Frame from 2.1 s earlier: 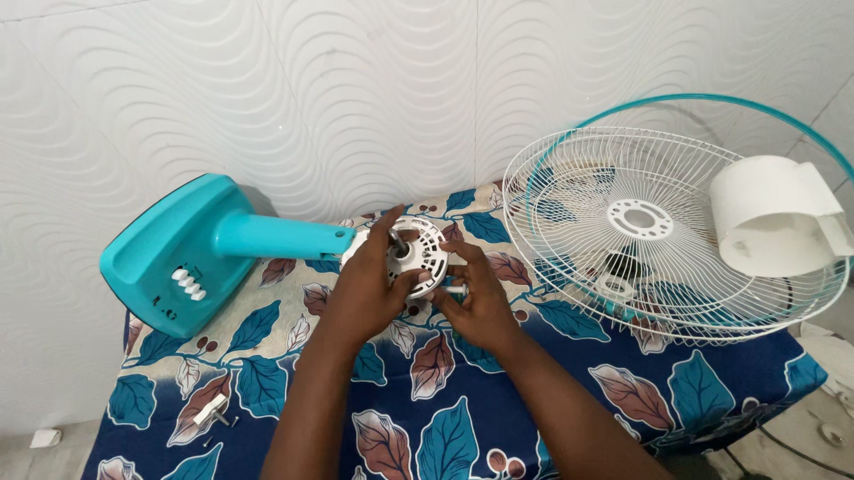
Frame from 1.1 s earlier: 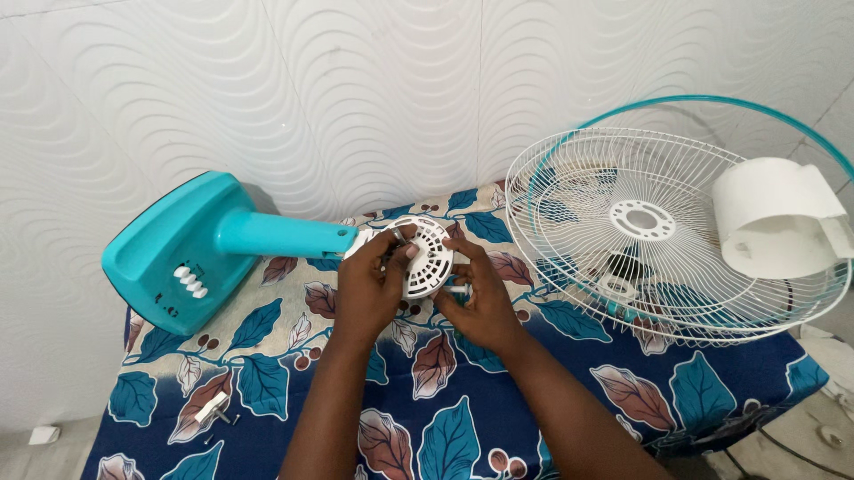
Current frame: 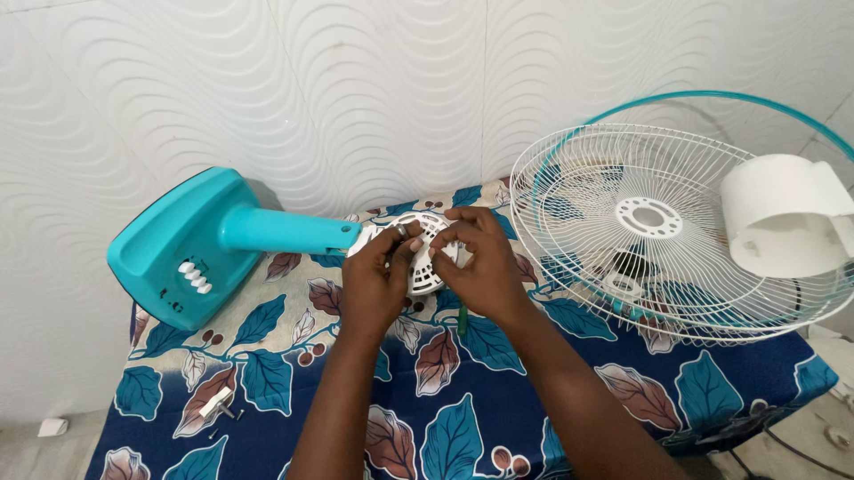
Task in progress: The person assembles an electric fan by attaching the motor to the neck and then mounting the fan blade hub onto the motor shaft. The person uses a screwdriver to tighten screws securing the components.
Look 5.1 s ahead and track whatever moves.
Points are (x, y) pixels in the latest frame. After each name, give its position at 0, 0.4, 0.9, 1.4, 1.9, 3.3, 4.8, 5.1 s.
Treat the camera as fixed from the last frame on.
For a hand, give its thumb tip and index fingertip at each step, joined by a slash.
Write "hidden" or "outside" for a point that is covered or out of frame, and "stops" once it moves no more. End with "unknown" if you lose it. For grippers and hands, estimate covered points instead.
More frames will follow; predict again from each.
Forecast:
left hand: (418, 239)/(416, 228) (417, 238)/(415, 231) (415, 241)/(413, 232) (416, 239)/(415, 232) (414, 238)/(415, 231) (428, 250)/(422, 233) stops
right hand: (434, 258)/(439, 245) (430, 257)/(440, 249) (429, 253)/(433, 245) (430, 254)/(438, 249) (439, 255)/(439, 244) (435, 290)/(447, 241) (434, 291)/(451, 240) (426, 300)/(455, 225)

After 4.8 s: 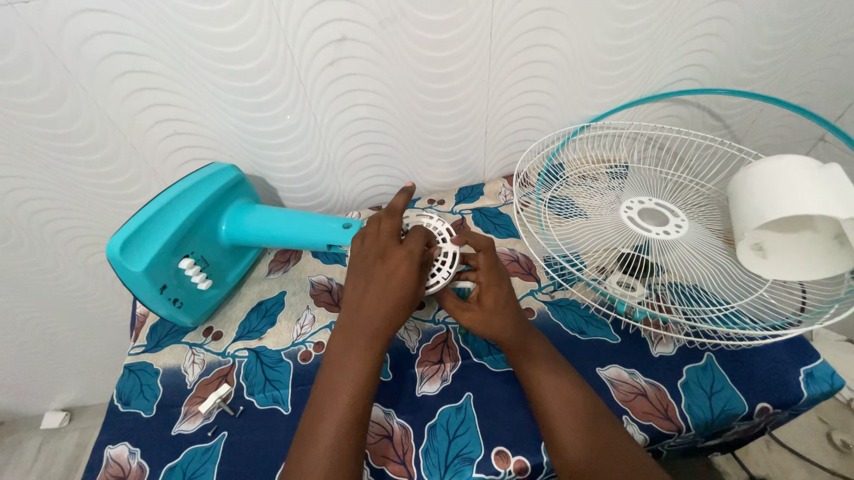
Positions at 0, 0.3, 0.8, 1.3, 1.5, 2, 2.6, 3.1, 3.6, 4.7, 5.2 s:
right hand: (435, 290)/(453, 238) (427, 299)/(457, 224) (419, 303)/(455, 223) (418, 308)/(454, 228) (418, 307)/(453, 228) (418, 311)/(457, 223) (417, 308)/(452, 223) (419, 308)/(451, 224) (418, 304)/(455, 222) (420, 298)/(453, 219) (420, 297)/(452, 218)

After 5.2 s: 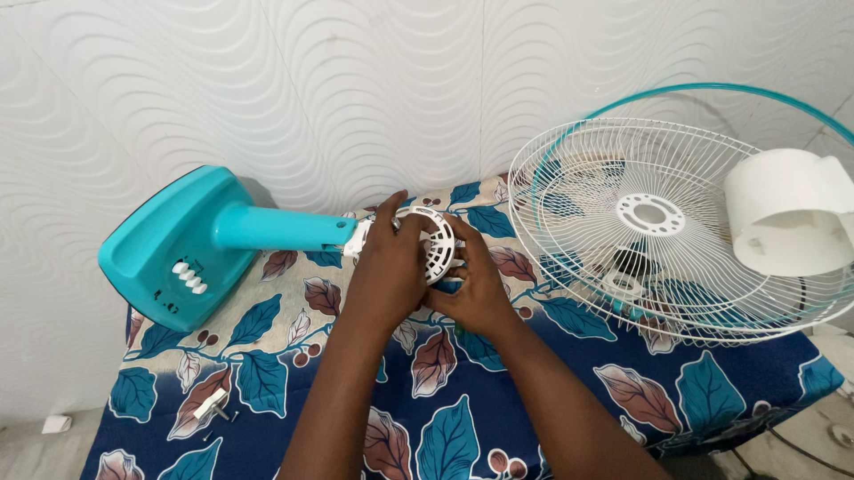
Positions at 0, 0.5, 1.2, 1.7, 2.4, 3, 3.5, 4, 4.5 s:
green-handled screwdriver: hidden hidden (457, 323) (445, 328) (406, 221) (414, 214) stops
left hand: (424, 248)/(425, 228) (423, 245)/(426, 234) (468, 337)/(448, 325) (436, 341)/(424, 327) (406, 214)/(386, 193) (413, 203)/(400, 186) (406, 197)/(402, 179) (415, 188)/(408, 172) (411, 191)/(405, 169)

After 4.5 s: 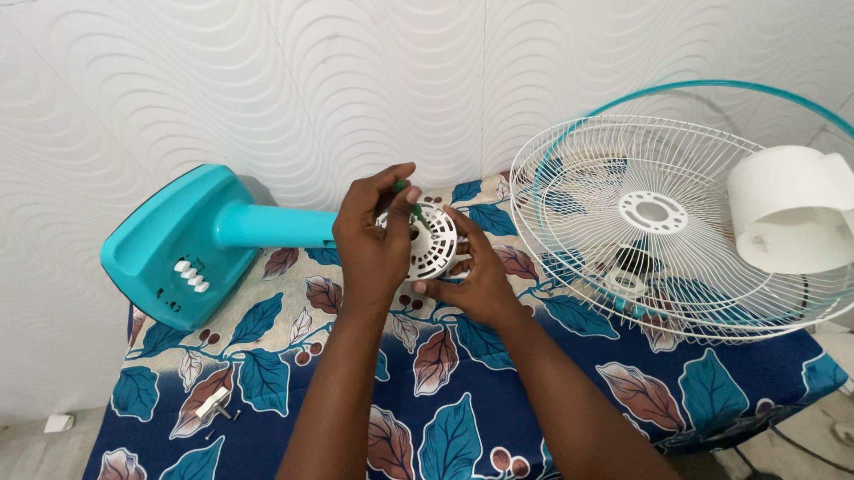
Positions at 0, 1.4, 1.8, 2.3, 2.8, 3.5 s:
left hand: (414, 189)/(407, 167) (411, 191)/(409, 161) (424, 201)/(406, 153) (423, 186)/(411, 159) (434, 196)/(419, 166) (417, 196)/(404, 163)

